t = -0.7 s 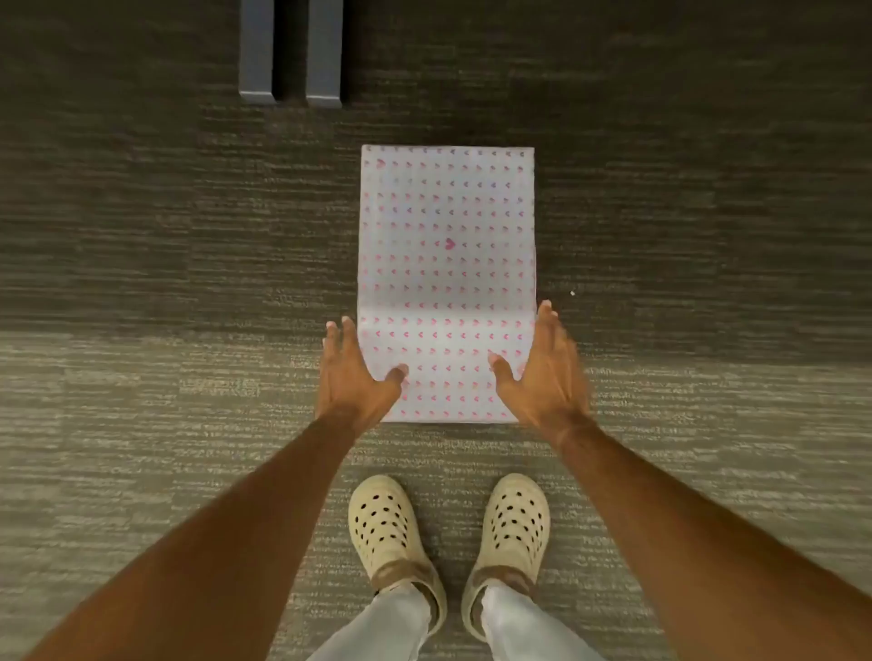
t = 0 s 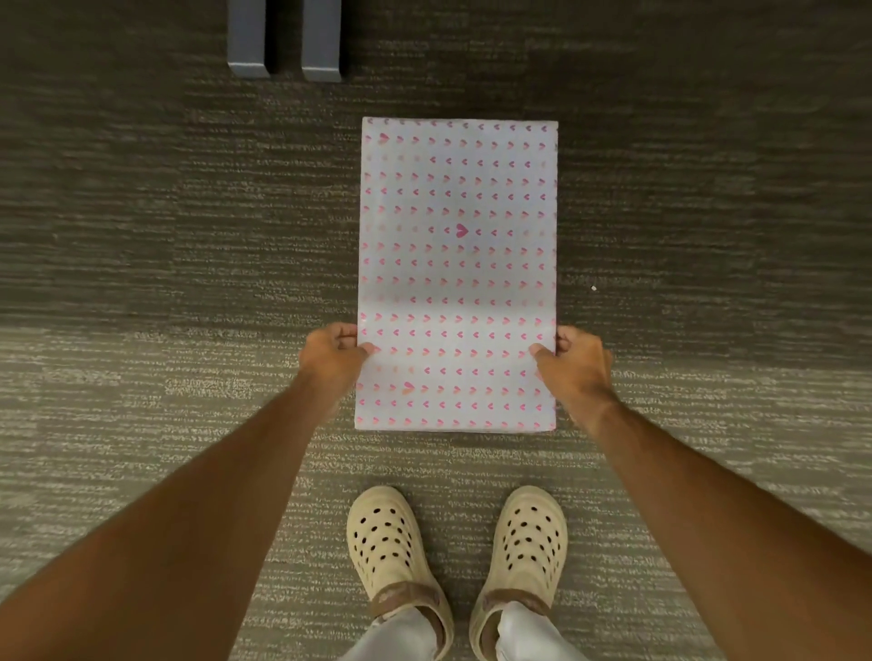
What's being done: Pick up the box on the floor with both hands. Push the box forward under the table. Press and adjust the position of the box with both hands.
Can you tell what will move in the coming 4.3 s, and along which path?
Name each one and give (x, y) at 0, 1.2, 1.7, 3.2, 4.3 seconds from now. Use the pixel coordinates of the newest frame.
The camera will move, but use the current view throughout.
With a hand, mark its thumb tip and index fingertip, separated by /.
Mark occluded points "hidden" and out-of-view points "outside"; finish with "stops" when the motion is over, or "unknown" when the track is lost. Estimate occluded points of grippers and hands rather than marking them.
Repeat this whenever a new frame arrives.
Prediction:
white box with pink hearts: (456, 275) (452, 199) (486, 47) outside outside
left hand: (370, 346)/(363, 334) (327, 251)/(328, 247) (375, 96)/(379, 97) outside outside
right hand: (534, 348)/(539, 336) (558, 267)/(562, 259) (585, 112)/(577, 120) outside outside

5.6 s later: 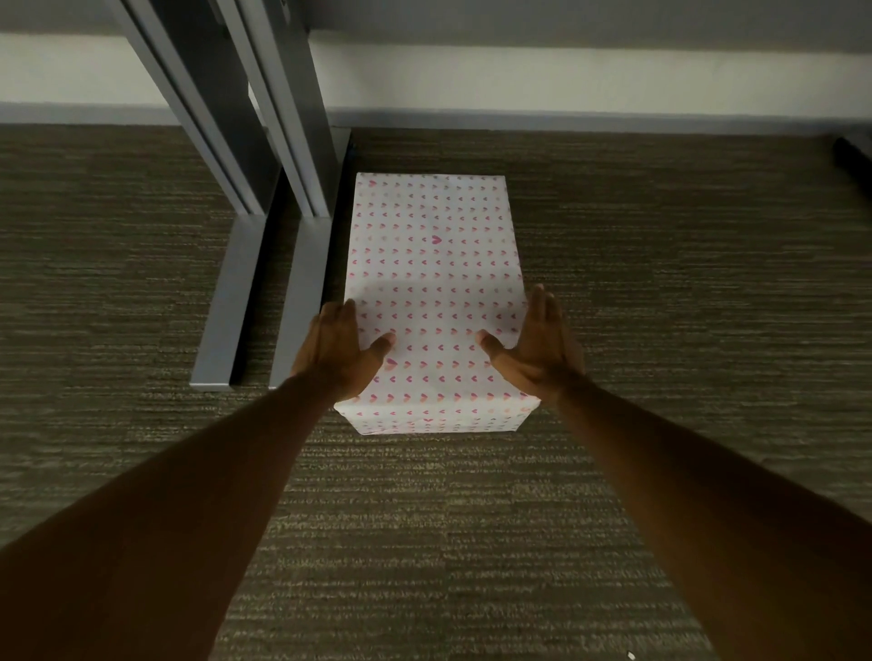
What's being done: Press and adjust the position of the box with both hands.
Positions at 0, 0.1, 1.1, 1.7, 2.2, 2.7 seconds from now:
white box with pink hearts: (436, 293) (435, 293) (428, 280) (394, 263) (385, 262) (385, 266)
left hand: (391, 334)/(351, 298) (387, 333)/(349, 302) (339, 310)/(347, 301) (314, 293)/(313, 290) (300, 286)/(300, 287) (308, 292)/(300, 283)
right hand: (476, 336)/(538, 283) (476, 338)/(534, 293) (496, 308)/(500, 318) (458, 290)/(463, 293) (447, 291)/(458, 294) (454, 288)/(457, 294)

